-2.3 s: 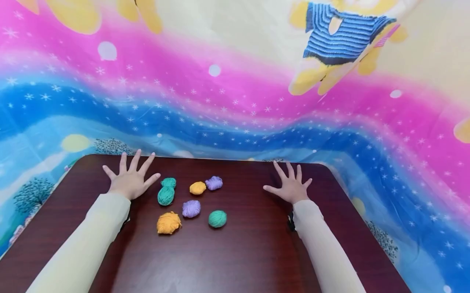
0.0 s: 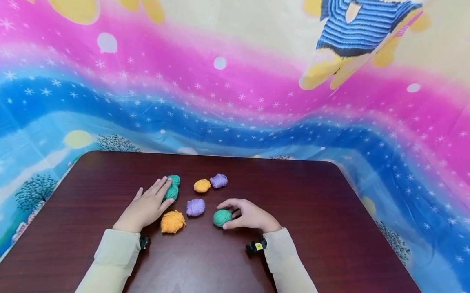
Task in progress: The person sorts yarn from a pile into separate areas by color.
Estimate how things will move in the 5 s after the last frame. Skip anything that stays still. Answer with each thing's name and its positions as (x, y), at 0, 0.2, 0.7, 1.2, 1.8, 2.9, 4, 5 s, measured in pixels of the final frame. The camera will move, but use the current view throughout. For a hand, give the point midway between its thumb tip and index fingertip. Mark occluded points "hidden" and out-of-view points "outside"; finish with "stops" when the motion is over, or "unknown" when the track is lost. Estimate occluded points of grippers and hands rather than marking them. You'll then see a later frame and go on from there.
green yarn ball: (222, 217) (223, 217) (223, 216) (225, 208) (233, 195) (247, 176) (262, 174) (262, 175)
right hand: (222, 219) (222, 218) (223, 217) (225, 208) (233, 195) (250, 175) (264, 172) (265, 173)

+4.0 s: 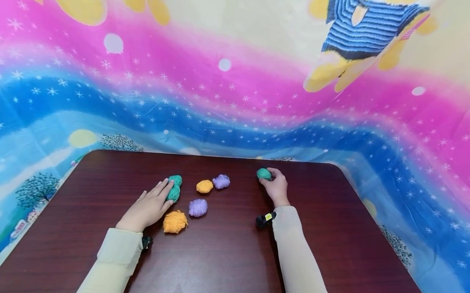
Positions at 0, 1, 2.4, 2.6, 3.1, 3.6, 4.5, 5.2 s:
right hand: (267, 174) (268, 175) (252, 174) (245, 176) (230, 176) (223, 179) (223, 183) (224, 187)

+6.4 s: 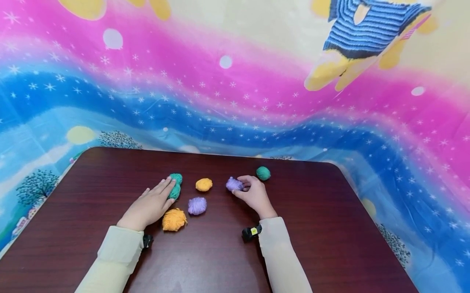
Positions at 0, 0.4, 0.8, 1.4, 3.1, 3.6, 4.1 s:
purple yarn ball with loose loop: (234, 185) (246, 182) (255, 180) (274, 179) (295, 189) stops
right hand: (237, 185) (249, 184) (258, 182) (278, 180) (300, 190) (301, 186) (288, 177)

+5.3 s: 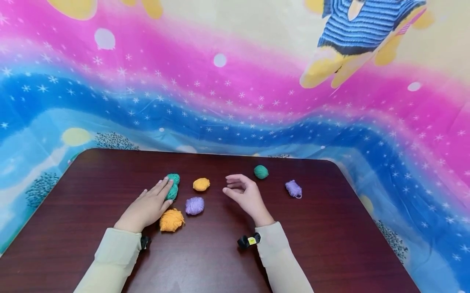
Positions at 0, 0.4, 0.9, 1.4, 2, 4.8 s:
round purple yarn ball: (195, 206) (195, 206) (195, 206) (194, 206) (195, 207) (226, 182)
right hand: (227, 184) (210, 197) (200, 206) (198, 207) (199, 207) (233, 182)

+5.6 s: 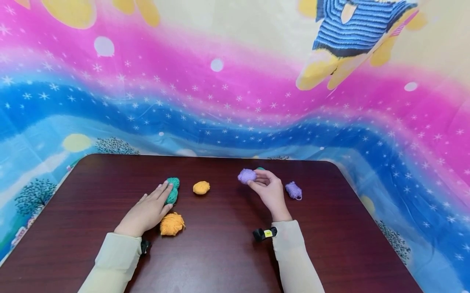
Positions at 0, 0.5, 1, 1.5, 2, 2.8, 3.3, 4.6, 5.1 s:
round purple yarn ball: (247, 176) (258, 175) (269, 179) (275, 185) (277, 188) stops
right hand: (253, 176) (265, 176) (276, 180) (282, 185) (283, 188) (283, 187) (265, 187) (213, 190) (205, 188)

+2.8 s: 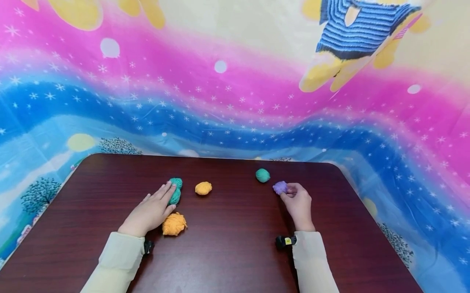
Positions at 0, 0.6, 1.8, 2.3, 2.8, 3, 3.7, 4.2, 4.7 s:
small orange yarn ball: (203, 188) (203, 188) (203, 188) (203, 188) (203, 188) (203, 188) (210, 190) (220, 194) (238, 197)
right hand: (286, 189) (267, 189) (215, 190) (207, 188) (204, 188) (204, 189) (211, 191) (222, 194) (240, 197)

